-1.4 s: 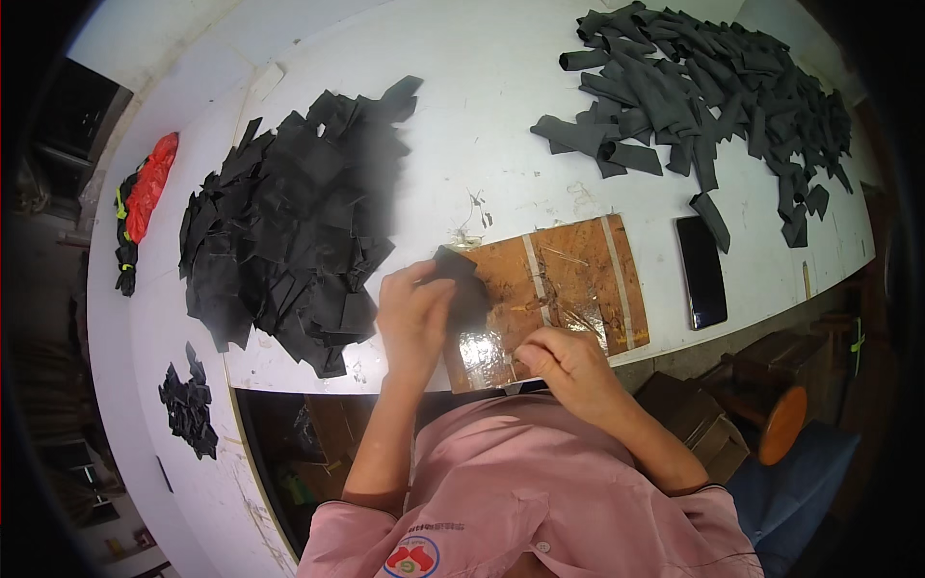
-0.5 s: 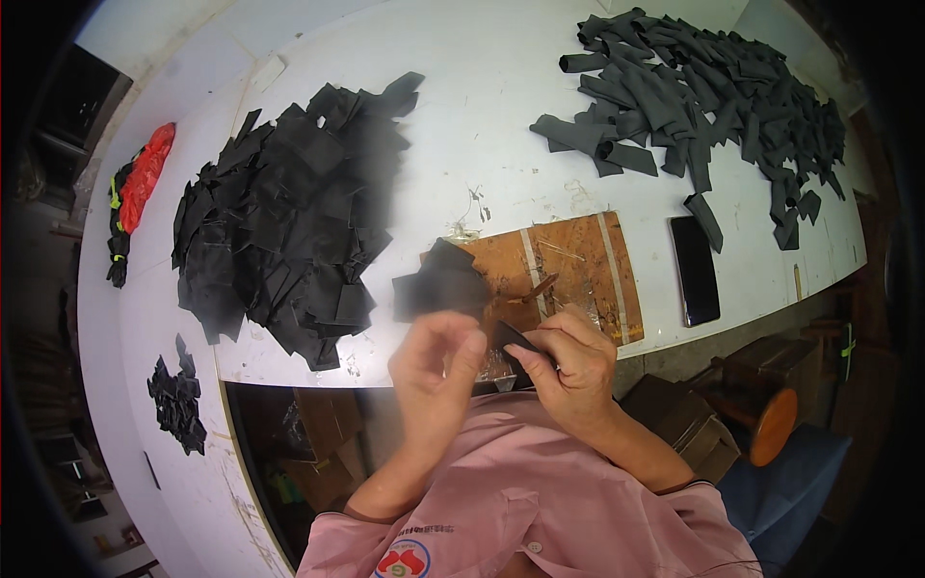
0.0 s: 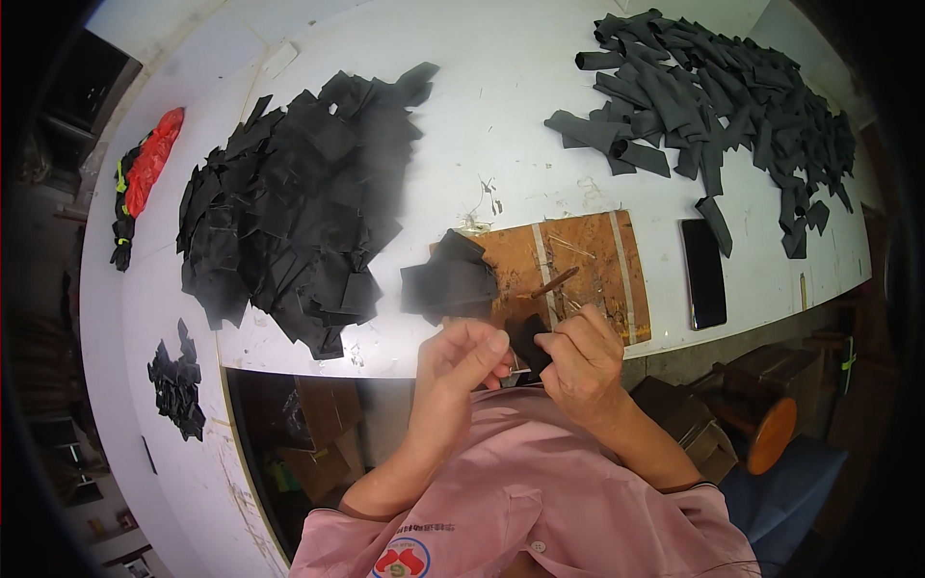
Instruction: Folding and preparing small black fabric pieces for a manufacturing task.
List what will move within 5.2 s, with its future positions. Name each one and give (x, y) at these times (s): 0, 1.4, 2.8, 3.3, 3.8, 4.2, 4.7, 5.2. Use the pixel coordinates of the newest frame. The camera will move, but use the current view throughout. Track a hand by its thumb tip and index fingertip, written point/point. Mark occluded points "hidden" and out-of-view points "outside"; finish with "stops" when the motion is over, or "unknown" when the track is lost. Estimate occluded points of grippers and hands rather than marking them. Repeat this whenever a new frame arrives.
black fabric sleeve: (528, 342) (495, 308) (538, 284) (527, 275) (572, 284) (527, 277) hidden hidden
black fabric sleeve: (462, 260) (462, 260) (462, 260) (462, 260) (462, 260) (462, 260) (462, 260) (431, 279)
left hand: (501, 340)/(502, 345) (502, 332)/(498, 319) (507, 272)/(532, 243) (497, 278)/(502, 267) (571, 305)/(582, 286) (469, 282)/(480, 263) outside (270, 488)/(319, 504)
right hand: (550, 355)/(548, 341) (528, 340)/(527, 324) (557, 260)/(561, 286) (557, 295)/(576, 263) (553, 316)/(563, 298) (545, 303)/(566, 295) (491, 336)/(494, 330) (441, 270)/(442, 260)

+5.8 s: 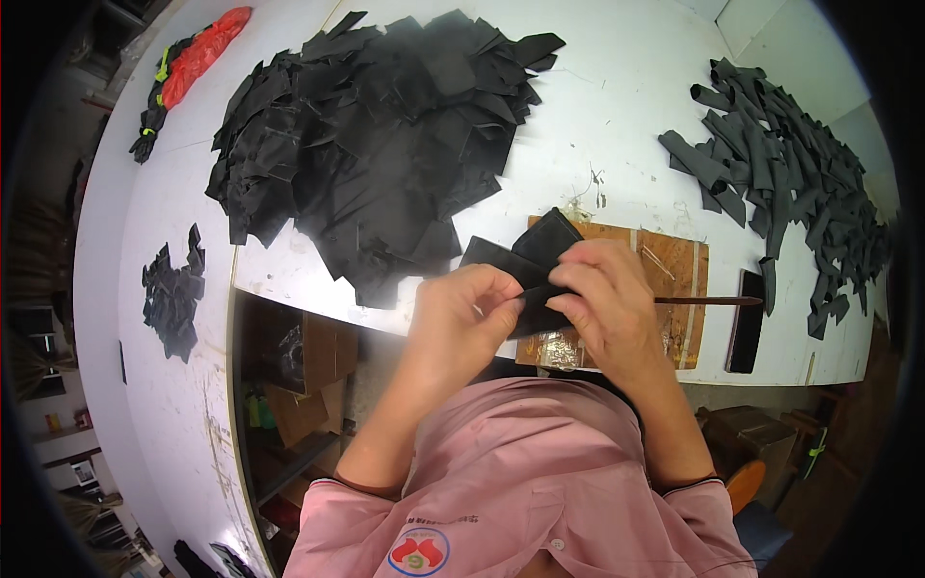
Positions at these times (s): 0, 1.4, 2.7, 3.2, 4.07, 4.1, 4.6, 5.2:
black fabric sleeve: (532, 296) (657, 360) (662, 293) (665, 292) hidden hidden hidden hidden
black fabric sleeve: (549, 240) (549, 240) (549, 240) (556, 238) (572, 235) (574, 254) (574, 312) (587, 320)
left hand: (517, 303)/(516, 297) (652, 358)/(668, 331) (702, 311)/(706, 288) (687, 278)/(692, 271) (511, 194)/(524, 177) (507, 212)/(524, 199) (545, 328)/(541, 316) (573, 320)/(569, 316)
right hand: (562, 296)/(577, 276) (687, 351)/(685, 356) (663, 311)/(672, 307) (662, 314)/(672, 304) (584, 336)/(580, 322) (583, 331)/(578, 315) (587, 316)/(600, 320) (576, 334)/(605, 328)

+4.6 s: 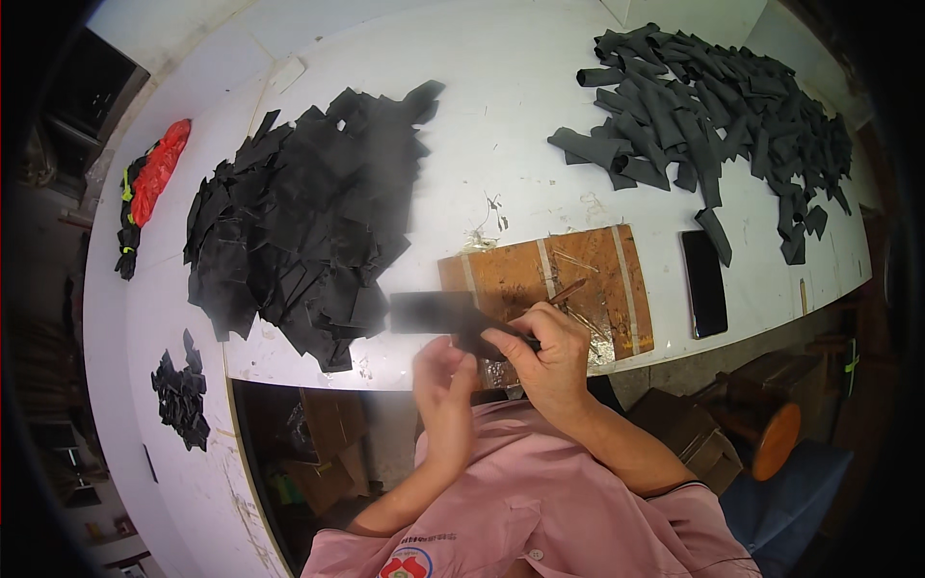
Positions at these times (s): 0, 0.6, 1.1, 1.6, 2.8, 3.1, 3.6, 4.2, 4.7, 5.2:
black fabric sleeve: (486, 334) (498, 338) (490, 308) (506, 326) (550, 311) (536, 305) (487, 286) (559, 302) (554, 298) (520, 296)
left hand: (467, 354)/(465, 344) (485, 342)/(480, 339) (469, 334)/(466, 329) (477, 343)/(473, 323) (532, 303)/(563, 254) (516, 293)/(546, 274) (506, 298)/(511, 278) (580, 311)/(573, 245) (574, 298)/(576, 274) (492, 281)/(498, 268)
right hand: (495, 335)/(512, 335) (497, 353)/(519, 340) (498, 343)/(497, 333) (502, 353)/(490, 355) (602, 272)/(606, 296) (561, 285)/(562, 305) (549, 327)/(568, 302) (557, 331)/(572, 284) (567, 309)/(569, 306) (559, 311)/(575, 304)

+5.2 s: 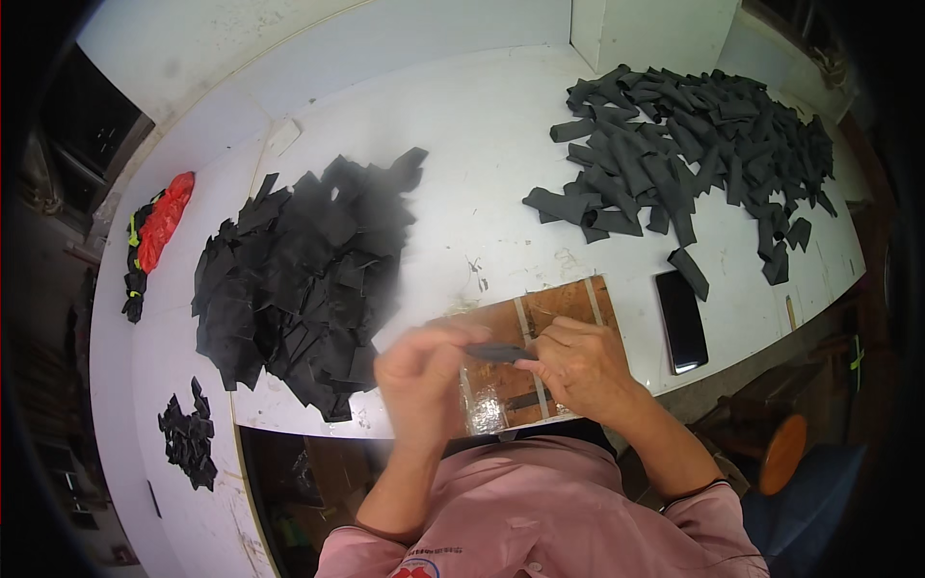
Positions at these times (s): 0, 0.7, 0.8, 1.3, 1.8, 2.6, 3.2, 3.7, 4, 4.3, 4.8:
black fabric sleeve: (499, 351) (622, 280) (638, 269) (710, 219) stops
black fabric sleeve: (421, 370) (439, 367) (434, 369) (477, 402) (478, 397) (443, 360) (494, 371) (515, 393) (522, 391) (504, 373) (492, 350)
left hand: (453, 350)/(460, 338) (416, 353)/(410, 332) (416, 364)/(413, 350) (466, 396)/(460, 392) (456, 398)/(461, 402) (463, 398)/(453, 379) (463, 395)/(464, 383) (510, 413)/(505, 391) (509, 387)/(503, 374) (470, 348)/(508, 314) (469, 335)/(487, 307)
right hand: (526, 366)/(540, 358) (626, 205)/(581, 237) (587, 291)/(563, 306) (479, 407)/(484, 396) (506, 406)/(504, 401) (493, 391)/(488, 382) (486, 391)/(489, 404) (526, 403)/(533, 399) (537, 380)/(545, 377) (531, 334)/(529, 351) (510, 331)/(515, 351)

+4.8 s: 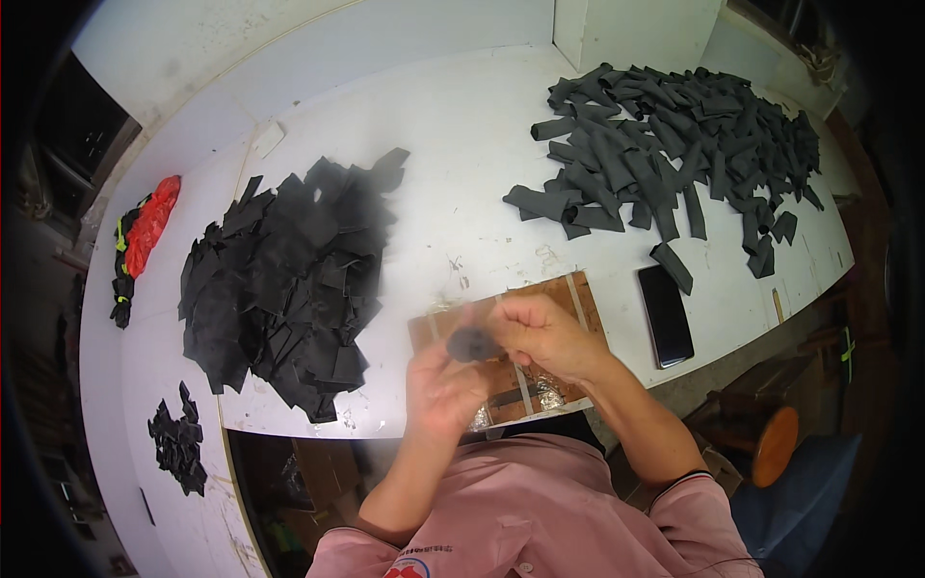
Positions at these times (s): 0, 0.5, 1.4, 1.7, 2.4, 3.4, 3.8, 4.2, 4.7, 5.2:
black fabric sleeve: (473, 345) (469, 353) (505, 352) (476, 343) (519, 354) (492, 347) hidden hidden hidden hidden
black fabric sleeve: hidden hidden hidden hidden hidden hidden hidden (365, 357) (441, 357) (446, 344)
left hand: (450, 331)/(467, 303) (466, 362)/(466, 343) (498, 354)/(504, 334) (456, 353)/(470, 325) (496, 355)/(502, 334) (447, 337)/(461, 333) (339, 341)/(319, 335) (351, 341)/(345, 340) (426, 370)/(425, 349) (412, 376)/(403, 365)
right hand: (491, 327)/(497, 347) (504, 358)/(524, 347) (513, 365)/(517, 351) (495, 370)/(513, 352) (506, 368)/(502, 350) (495, 367)/(517, 361) (625, 189)/(575, 210) (482, 409)/(483, 407) (450, 378)/(456, 376) (449, 403)/(448, 384)

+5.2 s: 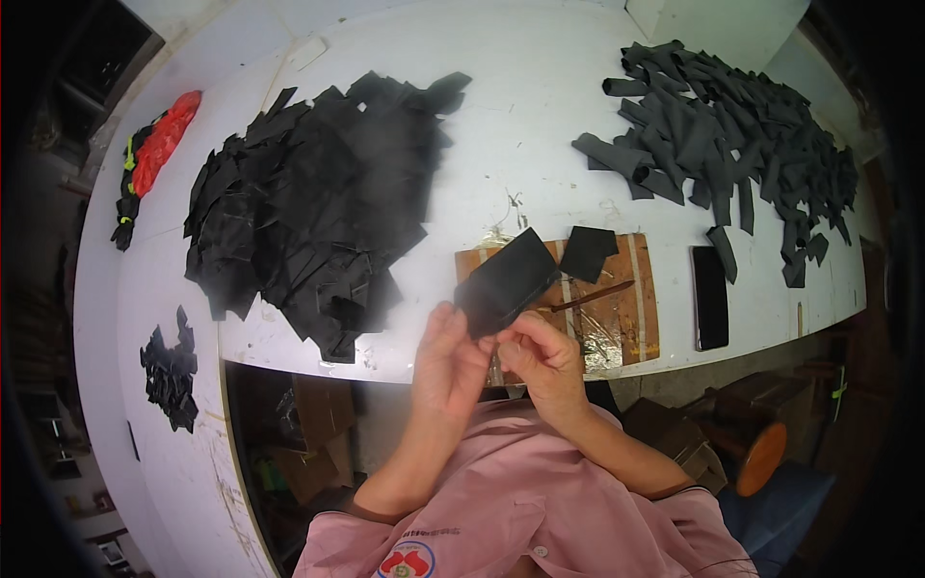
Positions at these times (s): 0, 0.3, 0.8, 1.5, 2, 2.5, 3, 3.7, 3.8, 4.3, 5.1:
black fabric sleeve: (506, 283) (527, 325) (523, 347) (496, 299) (512, 325) (557, 382) (601, 373) (563, 302) (565, 300) (563, 295) (587, 302)
left hand: (460, 315)/(451, 301) (474, 333)/(466, 319) (507, 350)/(502, 349) (507, 343)/(499, 328) (489, 343)/(480, 311) (554, 416)/(572, 357) (572, 320)/(610, 276) (531, 299)/(561, 262) (557, 301)/(556, 254) (564, 306)/(557, 292) (600, 312)/(601, 294)
right hand: (501, 351)/(501, 330) (517, 338)/(516, 326) (550, 355)/(547, 346) (534, 339)/(535, 330) (530, 351)/(533, 361) (574, 358)/(572, 369) (636, 284)/(628, 305) (574, 275)/(571, 298) (575, 278)/(571, 299) (571, 318)/(590, 307) (577, 320)/(582, 309)

